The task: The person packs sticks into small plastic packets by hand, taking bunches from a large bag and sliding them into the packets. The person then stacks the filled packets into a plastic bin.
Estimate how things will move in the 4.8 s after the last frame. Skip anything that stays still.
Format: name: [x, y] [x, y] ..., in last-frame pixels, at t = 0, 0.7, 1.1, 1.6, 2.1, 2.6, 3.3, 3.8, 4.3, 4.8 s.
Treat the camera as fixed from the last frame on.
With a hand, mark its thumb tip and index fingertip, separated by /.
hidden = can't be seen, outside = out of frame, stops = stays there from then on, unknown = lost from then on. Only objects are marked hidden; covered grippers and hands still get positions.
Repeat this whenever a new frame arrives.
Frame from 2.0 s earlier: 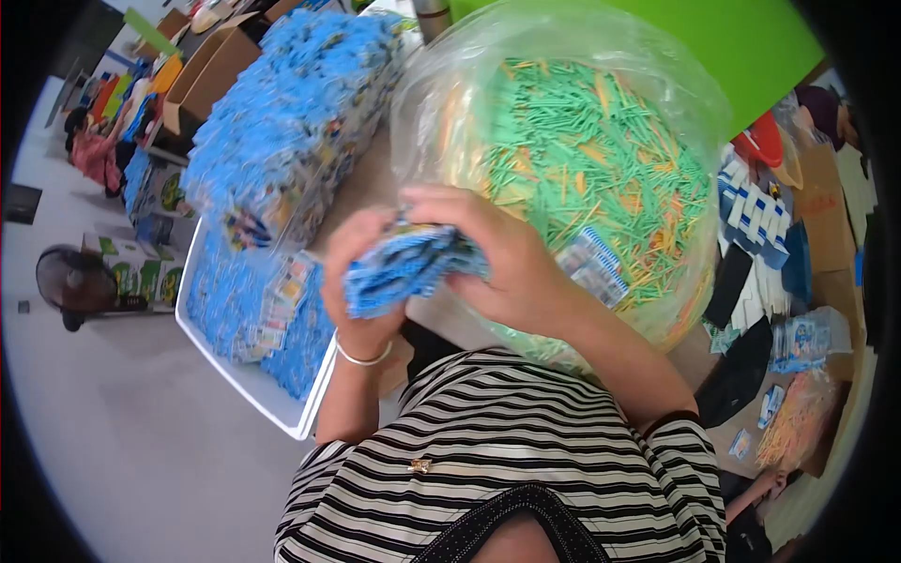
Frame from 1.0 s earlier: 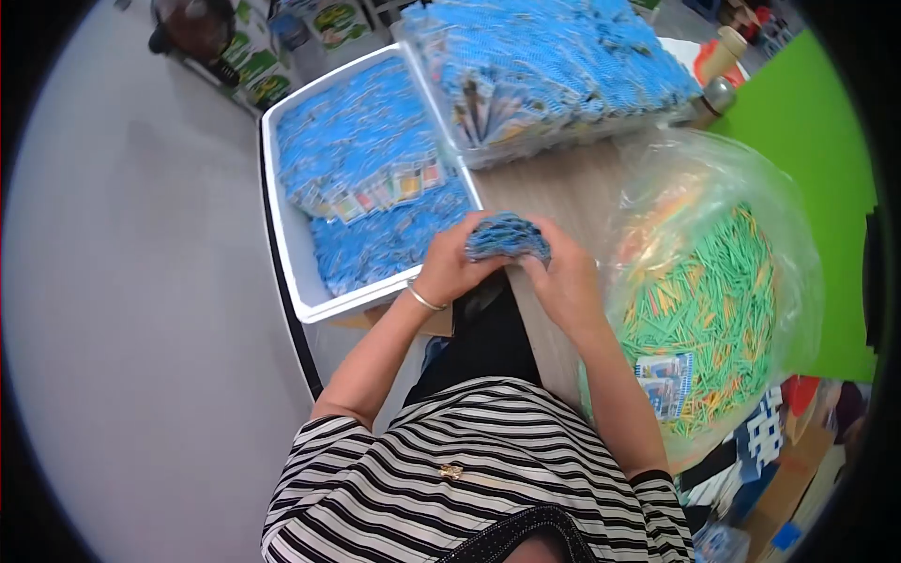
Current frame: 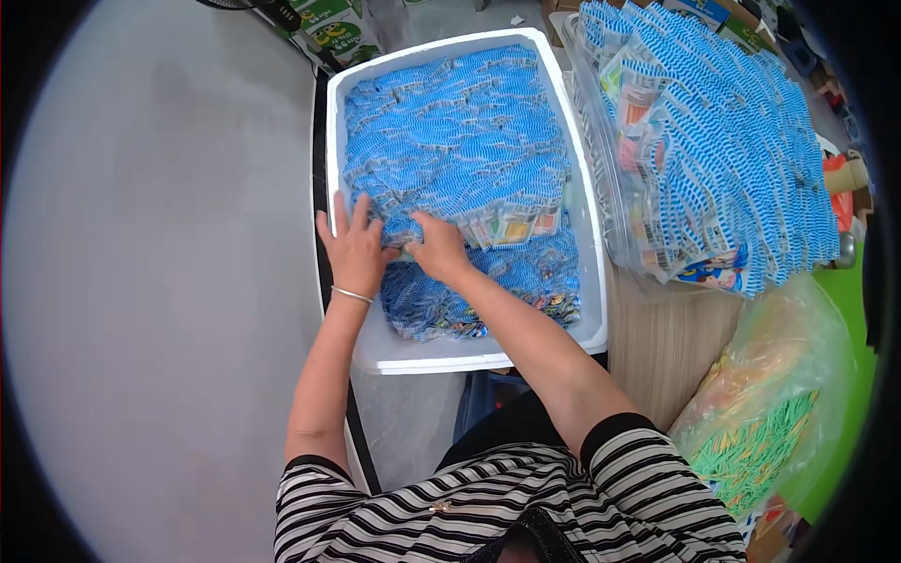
large clear bag of colored sticks: [760, 408] [760, 408] [760, 408] [760, 408] [760, 408] [760, 408] [735, 440] [736, 441] [748, 466] [752, 458]
left hand: [393, 257]/[380, 225] [375, 219]/[372, 207] [380, 221]/[375, 206] [421, 237]/[413, 218] [673, 515]/[715, 501] [670, 508]/[733, 485] [672, 514]/[725, 496] [709, 537]/[745, 531] [741, 529]/[746, 523] [734, 513]/[742, 500]
right hand: [407, 248]/[413, 216] [402, 234]/[404, 211] [435, 289]/[438, 264] [526, 476]/[541, 455] [664, 543]/[679, 540] [650, 549]/[664, 549] [722, 527]/[728, 522] [732, 528]/[729, 529] [743, 543]/[736, 543] [744, 542]/[738, 544]

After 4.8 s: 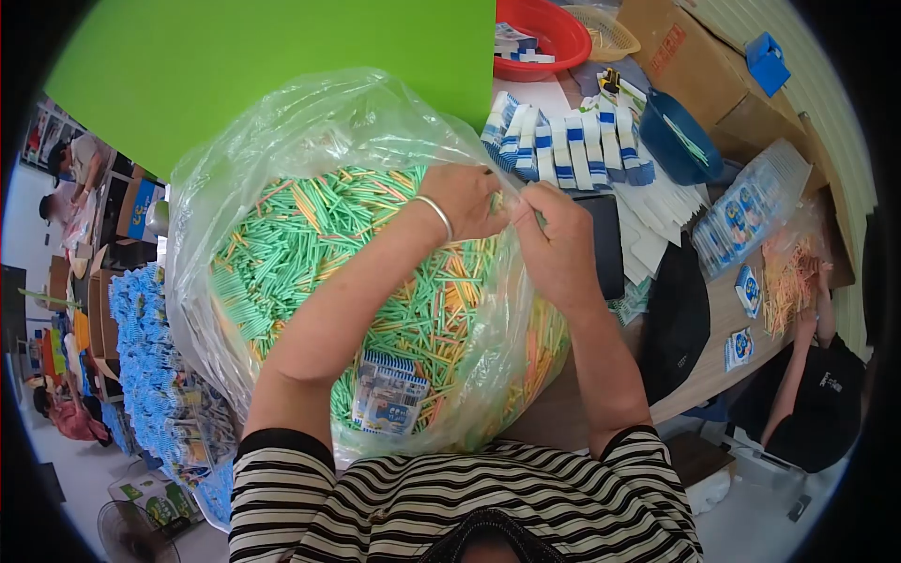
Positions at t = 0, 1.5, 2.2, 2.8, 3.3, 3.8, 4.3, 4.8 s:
stack of empty blue-edged packets: [389, 394] [389, 394] [384, 408] [388, 406] [381, 439] stops
bunch of colored sticks: hidden hidden hidden [403, 278] [383, 292] [411, 295] [421, 301] [393, 309]
left hand: [499, 214]/[484, 196] [443, 320]/[452, 296] [382, 418]/[357, 406] [391, 407]/[361, 392] [370, 315]/[356, 287] [351, 296]/[396, 271] [396, 325]/[385, 293] [377, 341]/[369, 325]
right hand: [515, 202]/[525, 209] [516, 235]/[531, 239] [409, 304]/[396, 268] [406, 274]/[405, 254] [372, 299]/[373, 290] [371, 281]/[360, 276] [383, 283]/[364, 294] [405, 287]/[406, 278]

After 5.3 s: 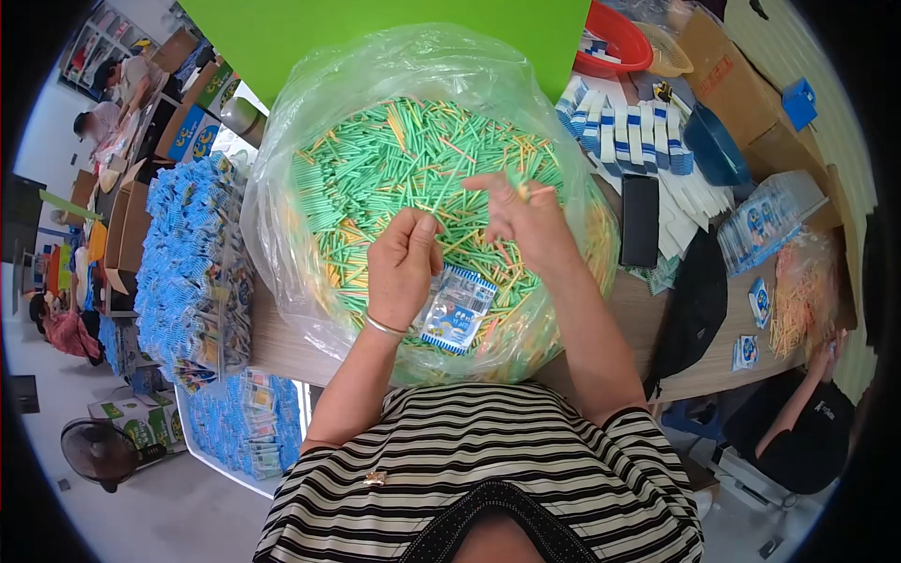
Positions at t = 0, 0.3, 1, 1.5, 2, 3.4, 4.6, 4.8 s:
small blue-edged plastic packet: hidden hidden hidden hidden [458, 302] [455, 295] [431, 295] [380, 262]
bunch of colored sticks: [524, 194] [476, 195] [466, 219] [458, 240] [533, 238] [475, 268] [438, 295] [384, 267]
left hand: [430, 216]/[441, 235] [456, 241]/[457, 255] [474, 223]/[447, 194] [461, 229]/[459, 200] [450, 305]/[430, 296] [463, 300]/[454, 301] [429, 284]/[436, 267] [381, 267]/[385, 256]
right hand: [489, 176]/[470, 194] [460, 188]/[470, 175] [431, 227]/[450, 220] [431, 243]/[445, 233] [504, 213]/[482, 221] [479, 216]/[439, 245] [475, 284]/[473, 264] [510, 233]/[505, 208]

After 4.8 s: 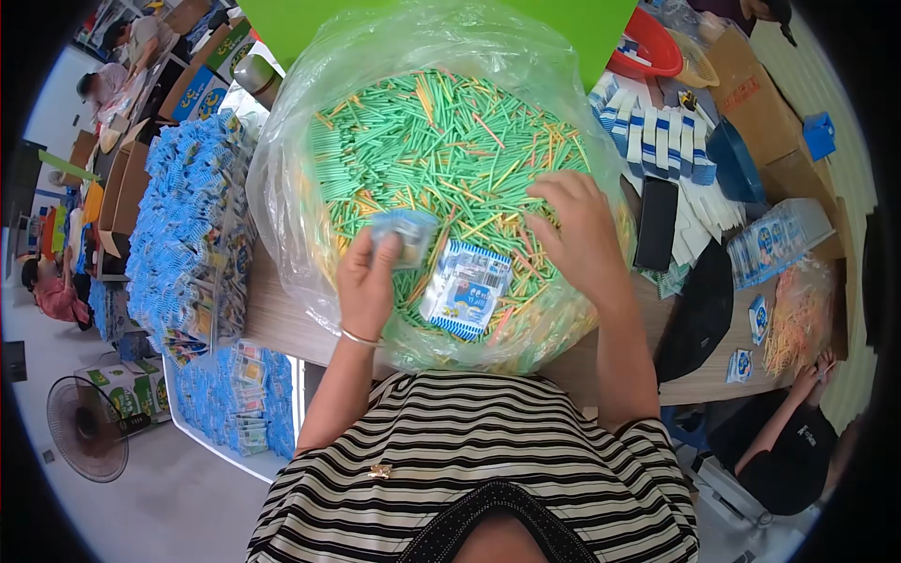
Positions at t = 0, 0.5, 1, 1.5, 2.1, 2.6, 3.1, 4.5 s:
small blue-edged plastic packet: [403, 238] [377, 227] [379, 235] stops
bunch of colored sticks: [404, 243] [378, 236] [380, 239] stops
bunch of colored sticks: hidden hidden [524, 167] [516, 170] [532, 186] [538, 172] [489, 181] [519, 232]
left hand: [400, 244]/[404, 232] [372, 230]/[356, 210] [456, 207]/[451, 184] [492, 160]/[487, 164] [459, 175]/[513, 171] [404, 170]/[442, 159] [384, 185]/[404, 170] [494, 202]/[512, 196]
right hand: [539, 221]/[538, 195] [523, 198]/[514, 172] [520, 170]/[503, 172] [504, 168]/[489, 176] [498, 171]/[499, 178] [510, 156]/[507, 157] [483, 193]/[495, 172] [477, 215]/[494, 214]

